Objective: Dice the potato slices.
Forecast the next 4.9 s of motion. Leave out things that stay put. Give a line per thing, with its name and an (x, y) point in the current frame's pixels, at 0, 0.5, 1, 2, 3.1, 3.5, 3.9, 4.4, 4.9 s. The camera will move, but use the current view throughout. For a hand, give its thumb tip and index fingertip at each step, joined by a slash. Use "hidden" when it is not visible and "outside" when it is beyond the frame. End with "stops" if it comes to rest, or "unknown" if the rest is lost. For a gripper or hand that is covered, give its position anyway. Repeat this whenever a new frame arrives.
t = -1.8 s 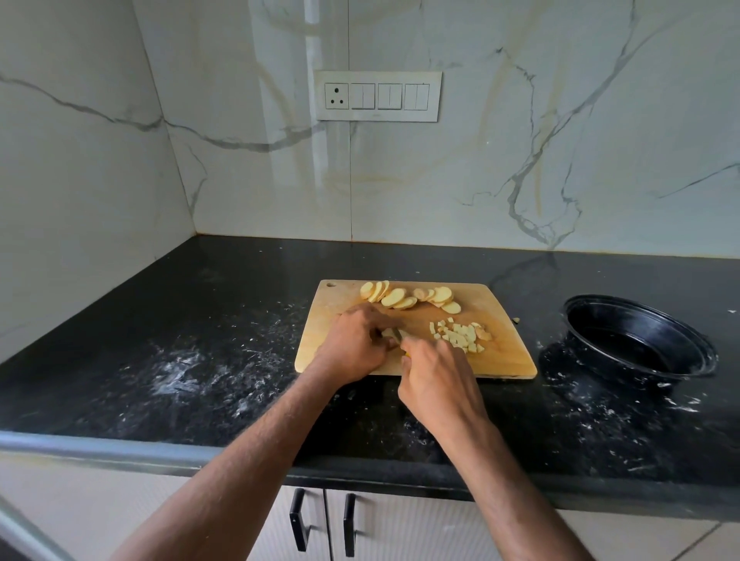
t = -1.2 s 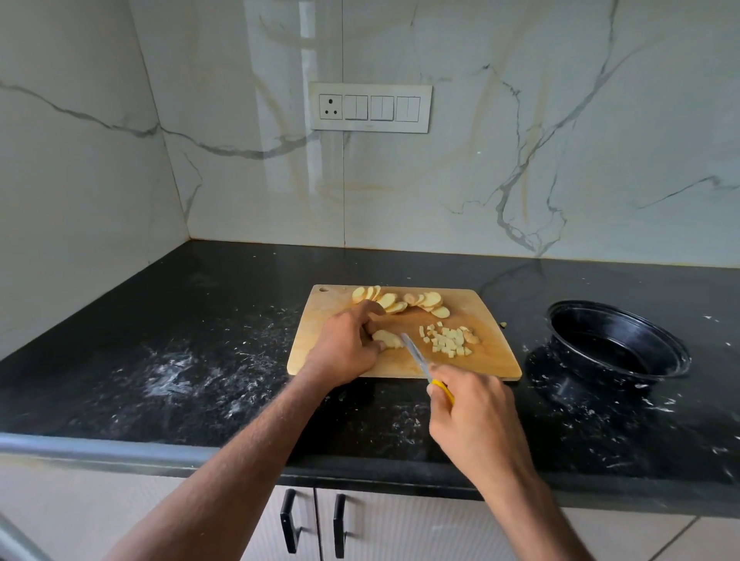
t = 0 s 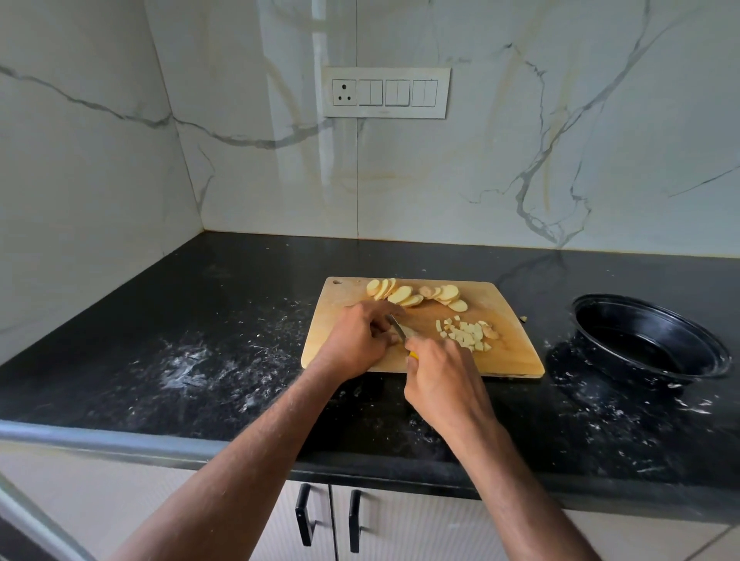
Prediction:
yellow-handled knife: (408, 345) (437, 372) (411, 352) (414, 366) (446, 351) (444, 355) (439, 353) (450, 346) (434, 348)
potato slice: (400, 334) (402, 332) (404, 333) (404, 334) (416, 332) (405, 332) (407, 332) (412, 332) (414, 331)
left hand: (391, 338)/(405, 313) (394, 337)/(398, 312) (385, 336)/(382, 315) (384, 332)/(401, 319) (420, 327)/(409, 320) (402, 345)/(408, 319) (407, 341)/(412, 317) (407, 344)/(399, 329) (417, 344)/(413, 321)
right hand: (408, 352)/(404, 340) (442, 381)/(438, 372) (408, 359)/(405, 344) (413, 377)/(410, 372) (444, 363)/(442, 350) (441, 366)/(439, 350) (438, 372)/(436, 356) (446, 374)/(444, 357) (438, 375)/(430, 350)

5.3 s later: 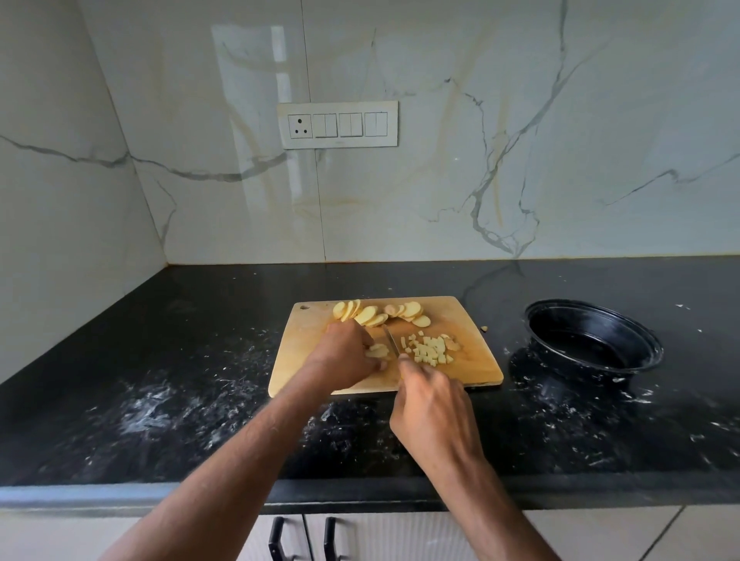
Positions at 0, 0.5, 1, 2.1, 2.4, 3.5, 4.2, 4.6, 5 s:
yellow-handled knife: (399, 357) (390, 360) (389, 360) (404, 364) (388, 361) (382, 358) (392, 362) (382, 362) (381, 362)
left hand: (384, 361)/(373, 353) (376, 356)/(365, 364) (374, 354)/(366, 364) (379, 356)/(374, 340) (377, 357)/(369, 338) (367, 355)/(371, 356) (367, 357)/(363, 342) (365, 358)/(366, 347) (367, 357)/(366, 351)
right hand: (401, 393)/(398, 364) (390, 387)/(386, 365) (394, 392)/(387, 370) (405, 387)/(400, 368) (386, 379)/(384, 359) (391, 387)/(379, 373) (391, 378)/(388, 354) (384, 379)/(379, 359) (383, 381)/(378, 360)

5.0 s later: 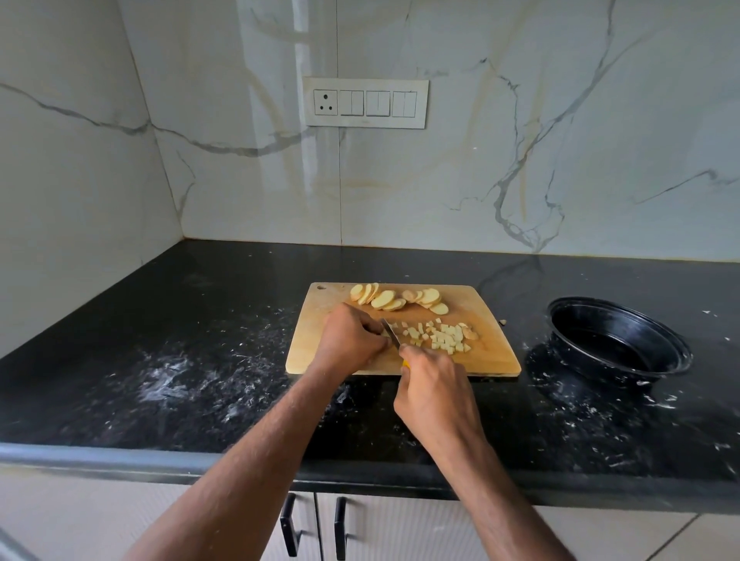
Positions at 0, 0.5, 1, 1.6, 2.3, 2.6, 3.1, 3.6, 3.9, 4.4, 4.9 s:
yellow-handled knife: (400, 348) (396, 345) (422, 372) (392, 359) (412, 346) (439, 342) (452, 339) (469, 330) (470, 327) (459, 329) (438, 341)
potato slice: hidden hidden hidden hidden hidden hidden hidden hidden hidden (402, 284) (393, 341)
pile of diced potato: (445, 337) (445, 337) (445, 337) (445, 337) (445, 337) (459, 332) (474, 330) (467, 328) stops
left hand: (384, 342)/(383, 337) (377, 344)/(381, 345) (384, 337)/(383, 334) (365, 330)/(366, 316) (369, 333)/(375, 324) (372, 332)/(376, 322) (374, 333)/(377, 322) (430, 296)/(419, 291) (442, 293)/(434, 288) (408, 284)/(414, 282) (392, 345)/(395, 324)
right hand: (401, 368)/(397, 347) (394, 367)/(391, 348) (430, 379)/(420, 373) (396, 378)/(389, 360) (415, 364)/(409, 348) (441, 356)/(437, 339) (453, 356)/(450, 338) (469, 345)/(467, 333) (468, 342)/(466, 328) (460, 344)/(460, 335) (442, 354)/(439, 341)

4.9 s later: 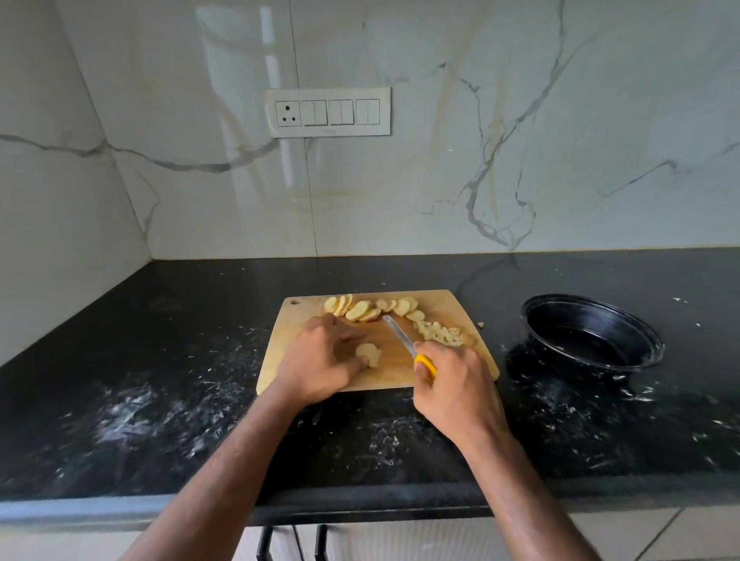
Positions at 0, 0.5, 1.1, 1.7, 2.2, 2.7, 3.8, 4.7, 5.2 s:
yellow-handled knife: (413, 350) (400, 358) (383, 361) (382, 362) (401, 383) (385, 362) (382, 373) (377, 364) (371, 363)
left hand: (367, 358)/(369, 335) (374, 353)/(366, 343) (373, 349)/(364, 336) (372, 349)/(365, 333) (373, 351)/(377, 334) (367, 354)/(360, 317) (366, 353)/(375, 336) (359, 354)/(353, 326) (356, 355)/(356, 324)
right hand: (417, 364)/(413, 351) (400, 368)/(396, 346) (384, 374)/(380, 352) (385, 377)/(378, 363) (407, 400)/(398, 380) (382, 376)/(379, 350) (388, 391)/(380, 379) (374, 375)/(371, 353) (374, 376)/(369, 352)

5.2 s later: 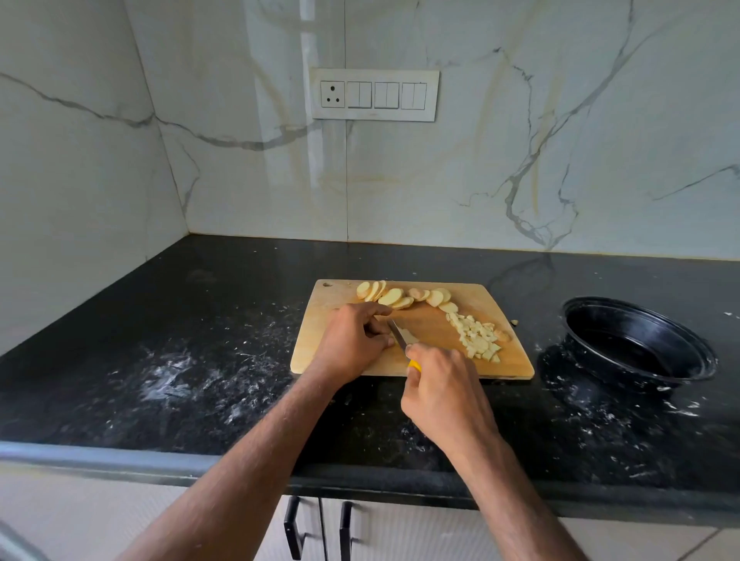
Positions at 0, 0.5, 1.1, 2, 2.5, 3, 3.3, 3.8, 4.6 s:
yellow-handled knife: (406, 350) (409, 361) (440, 362) (444, 347) (444, 357) (444, 357) (439, 350) (439, 346) (437, 344)
potato slice: (401, 337) (403, 338) (403, 337) (402, 336) (413, 338) stops
left hand: (388, 341)/(390, 311) (386, 337)/(402, 322) (389, 338)/(401, 320) (391, 339)/(398, 315) (407, 341)/(417, 328) (407, 349)/(404, 329) (411, 349)/(406, 334) (419, 344)/(414, 326) (415, 339)/(410, 325)
right hand: (409, 363)/(403, 339) (410, 374)/(404, 365) (434, 375)/(442, 360) (443, 351)/(446, 343) (439, 367)/(445, 359) (442, 381)/(440, 361) (438, 379)/(436, 359) (443, 373)/(439, 350) (439, 370)/(439, 345)

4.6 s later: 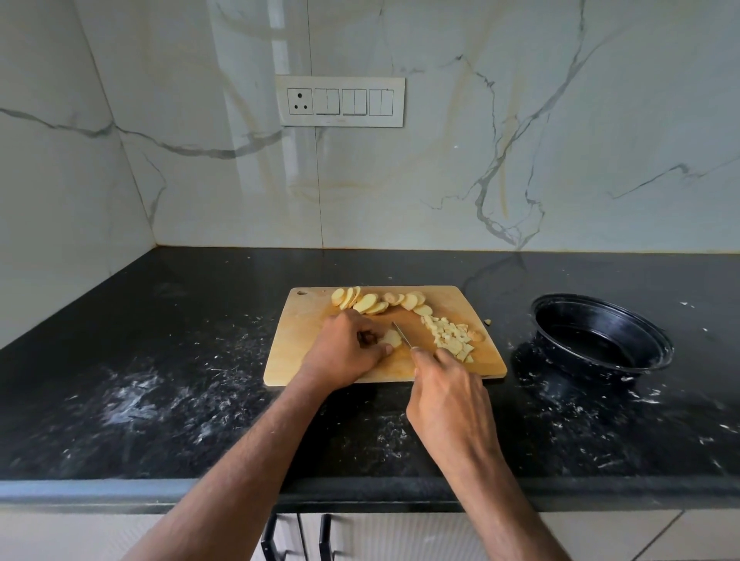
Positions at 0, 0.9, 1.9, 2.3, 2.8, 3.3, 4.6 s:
yellow-handled knife: (412, 348) (405, 349) (413, 360) (414, 365) (413, 362) (412, 360) (402, 349)
right hand: (414, 374)/(414, 349) (406, 371)/(406, 338) (415, 386)/(413, 365) (419, 388)/(414, 375) (419, 384)/(416, 378) (422, 384)/(418, 375) (407, 362)/(402, 350)

